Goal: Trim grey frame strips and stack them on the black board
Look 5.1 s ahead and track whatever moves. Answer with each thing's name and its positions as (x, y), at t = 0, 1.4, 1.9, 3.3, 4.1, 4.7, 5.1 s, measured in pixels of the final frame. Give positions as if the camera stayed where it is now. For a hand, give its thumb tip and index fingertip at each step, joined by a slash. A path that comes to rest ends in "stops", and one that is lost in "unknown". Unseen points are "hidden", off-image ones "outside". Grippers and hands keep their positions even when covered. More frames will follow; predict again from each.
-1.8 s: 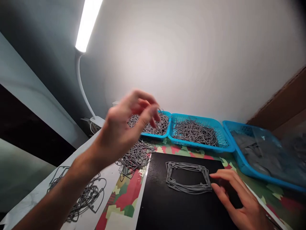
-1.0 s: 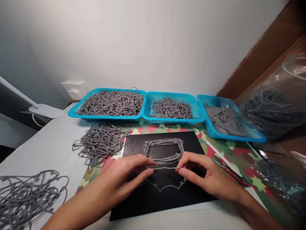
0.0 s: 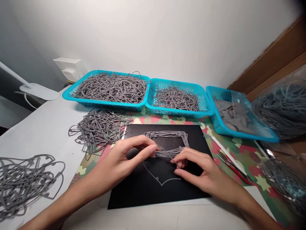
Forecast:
grey rubber frame strip: (162, 166) (169, 144) (170, 148) hidden hidden hidden hidden
grey rubber frame strip: hidden hidden hidden hidden hidden (83, 108) (39, 67)
left hand: (156, 146)/(155, 157) (150, 141)/(151, 144) (151, 144)/(147, 151) (95, 119)/(95, 122) (105, 115)/(103, 113) (80, 90)/(84, 92) outside/(20, 35)
right hand: (176, 171)/(174, 168) (192, 141)/(190, 138) (192, 141)/(191, 139) (188, 142)/(185, 143) (189, 141)/(187, 143) (189, 141)/(187, 143) (199, 137)/(197, 132)

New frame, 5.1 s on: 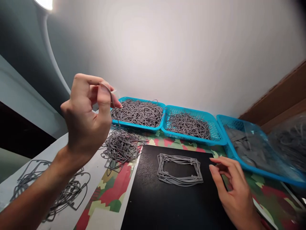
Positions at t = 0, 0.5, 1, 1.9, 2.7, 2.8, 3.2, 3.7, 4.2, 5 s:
grey rubber frame strip: (113, 109) (133, 121) (123, 132) outside outside (168, 229) (169, 205) (181, 178) (182, 169) hidden
left hand: (104, 89)/(112, 95) (137, 111)/(140, 118) (99, 100)/(114, 115) (129, 206)/(145, 214) (191, 225)/(189, 211) (187, 206)/(184, 211) (166, 168)/(164, 177) (167, 161)/(161, 170) (172, 158)/(165, 162) (131, 136)/(126, 135)
right hand: (213, 167)/(210, 161) (212, 168)/(211, 162) (119, 154)/(129, 130) (188, 214)/(184, 198) (192, 217)/(190, 213) (188, 214)/(191, 209) (185, 207)/(186, 215) (201, 178)/(198, 180) (198, 158)/(195, 161) (202, 161)/(199, 159)

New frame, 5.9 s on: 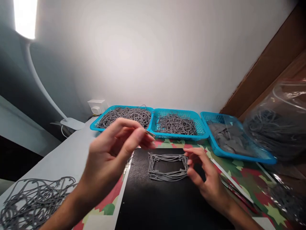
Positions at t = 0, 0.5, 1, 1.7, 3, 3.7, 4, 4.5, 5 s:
grey rubber frame strip: (146, 150) (175, 197) (175, 211) (170, 173) hidden hidden hidden hidden hidden
grey rubber frame strip: hidden hidden hidden hidden hidden hidden hidden (124, 141) (126, 132)
left hand: (145, 130)/(146, 137) (152, 178)/(148, 192) (168, 193)/(174, 188) (154, 161)/(152, 169) (168, 176)/(166, 163) (123, 146)/(118, 147) (128, 142)/(126, 142) (126, 127)/(126, 130) (127, 109)/(129, 114)
right hand: (186, 168)/(183, 152) (180, 190)/(177, 197) (184, 195)/(184, 201) (188, 168)/(186, 170) (181, 163)/(180, 165) (186, 168)/(182, 166) (185, 169)/(181, 169) (186, 170)/(183, 170) (188, 172)/(184, 169)

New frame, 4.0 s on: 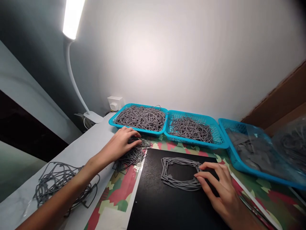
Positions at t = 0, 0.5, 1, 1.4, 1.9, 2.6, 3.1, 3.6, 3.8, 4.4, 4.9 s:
grey rubber frame strip: hidden (139, 140) (150, 133) (185, 193) (175, 214) (174, 207) (180, 191) outside outside (179, 212) (178, 205)
left hand: (142, 141)/(140, 140) (143, 127)/(143, 129) (154, 111)/(156, 117) (188, 165)/(179, 169) (148, 210)/(151, 225) (152, 205)/(142, 215) (141, 184)/(161, 177) unknown
right hand: (201, 179)/(196, 178) (202, 181)/(198, 179) (206, 184)/(201, 179) (189, 205)/(184, 211) (191, 204)/(192, 209) (195, 194)/(194, 202) (210, 204)/(204, 201) (202, 226)/(208, 228) outside (206, 209)/(205, 210) (201, 198)/(204, 206)

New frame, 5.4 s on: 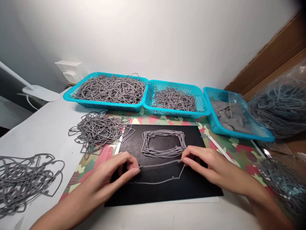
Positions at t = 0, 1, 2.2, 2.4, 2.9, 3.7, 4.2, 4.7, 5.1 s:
grey rubber frame strip: (158, 172) (154, 172) (153, 178) (152, 177) (152, 178) (152, 176) (157, 172) (160, 168) (165, 160)
left hand: (137, 170)/(136, 173) (133, 158)/(134, 164) (131, 171)/(129, 174) (133, 165)/(132, 169) (129, 166)/(129, 165) (124, 171)/(127, 166) (134, 168)/(136, 166) (140, 162)/(137, 165) (138, 157)/(139, 151)
right hand: (182, 159)/(184, 166) (178, 159)/(179, 161) (167, 167)/(169, 171) (168, 168)/(169, 168) (169, 174)/(174, 173) (177, 164)/(180, 169) (183, 159)/(181, 164) (184, 161)/(191, 166) (187, 161)/(197, 160)

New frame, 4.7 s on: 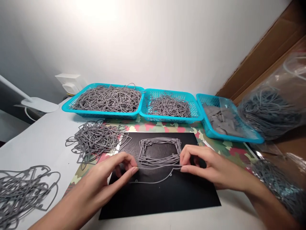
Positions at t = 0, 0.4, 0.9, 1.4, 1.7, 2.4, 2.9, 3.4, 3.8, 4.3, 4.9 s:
grey rubber frame strip: (155, 174) (160, 166) (161, 167) (162, 162) (163, 165) (160, 158) (158, 160) (163, 168) (162, 168) (161, 162) (160, 159)
left hand: (136, 169)/(133, 172) (134, 164)/(135, 159) (137, 158)/(136, 163) (139, 154)/(137, 159) (141, 161)/(135, 163) (145, 151)/(137, 158) (144, 155)/(140, 167) (145, 174)/(143, 184) (144, 165)/(141, 172) (141, 158)/(141, 164) (139, 150)/(138, 157)
right hand: (179, 166)/(186, 170) (180, 166)/(191, 164) (183, 163)/(185, 169) (181, 166)/(189, 167) (177, 158)/(187, 155) (177, 156)/(185, 153) (179, 150)/(179, 154) (182, 172)/(181, 169) (183, 171)/(180, 162) (181, 154)/(184, 161) (180, 148)/(183, 154)

